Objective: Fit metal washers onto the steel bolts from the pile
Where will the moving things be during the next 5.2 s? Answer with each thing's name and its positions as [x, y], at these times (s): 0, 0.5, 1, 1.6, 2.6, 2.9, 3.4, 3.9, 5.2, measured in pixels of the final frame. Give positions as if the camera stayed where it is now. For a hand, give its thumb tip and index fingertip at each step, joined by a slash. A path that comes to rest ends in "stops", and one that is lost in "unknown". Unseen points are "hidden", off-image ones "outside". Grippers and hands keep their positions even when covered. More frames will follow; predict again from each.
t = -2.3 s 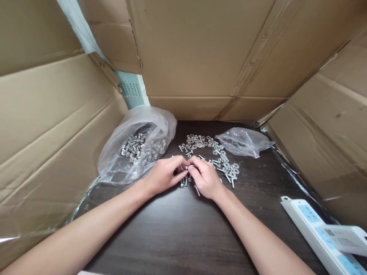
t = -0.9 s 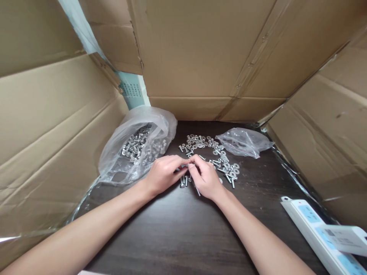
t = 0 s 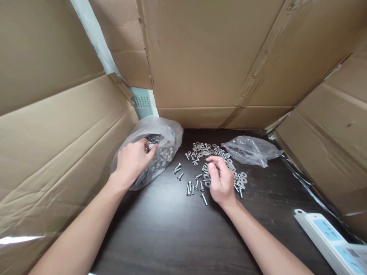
left hand: [155, 146]/[147, 150] [185, 167]/[176, 174] [187, 169]/[188, 166] [186, 171]/[192, 164] [185, 167]/[187, 168] [185, 167]/[188, 167] [185, 167]/[188, 166] [187, 176]/[192, 173] [186, 166]/[190, 161]
right hand: [211, 164]/[206, 162] [200, 167]/[196, 168] [195, 170]/[191, 171] [196, 169]/[191, 162] [202, 168]/[199, 166] [203, 170]/[201, 168] [203, 168]/[198, 165] [202, 165]/[196, 164] [197, 169]/[191, 168]

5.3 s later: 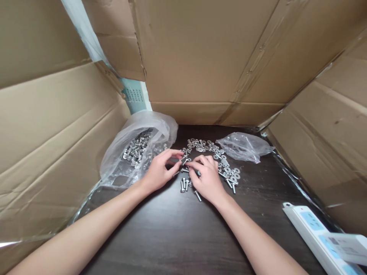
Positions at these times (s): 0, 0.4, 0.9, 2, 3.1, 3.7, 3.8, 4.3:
steel bolt: [183, 160] [183, 160] [185, 163] [185, 165] [185, 164] [184, 163] [185, 163] [184, 168]
left hand: [180, 162]/[184, 155] [182, 164]/[181, 157] [184, 168]/[185, 161] [183, 168]/[186, 165] [184, 167]/[184, 164] [181, 164]/[182, 163] [182, 167]/[184, 165] [186, 172]/[191, 165]
right hand: [190, 168]/[184, 165] [192, 168]/[184, 167] [191, 168]/[188, 169] [193, 165]/[188, 165] [188, 166]/[186, 165] [191, 168]/[191, 166] [190, 166]/[190, 167] [189, 167]/[190, 173]

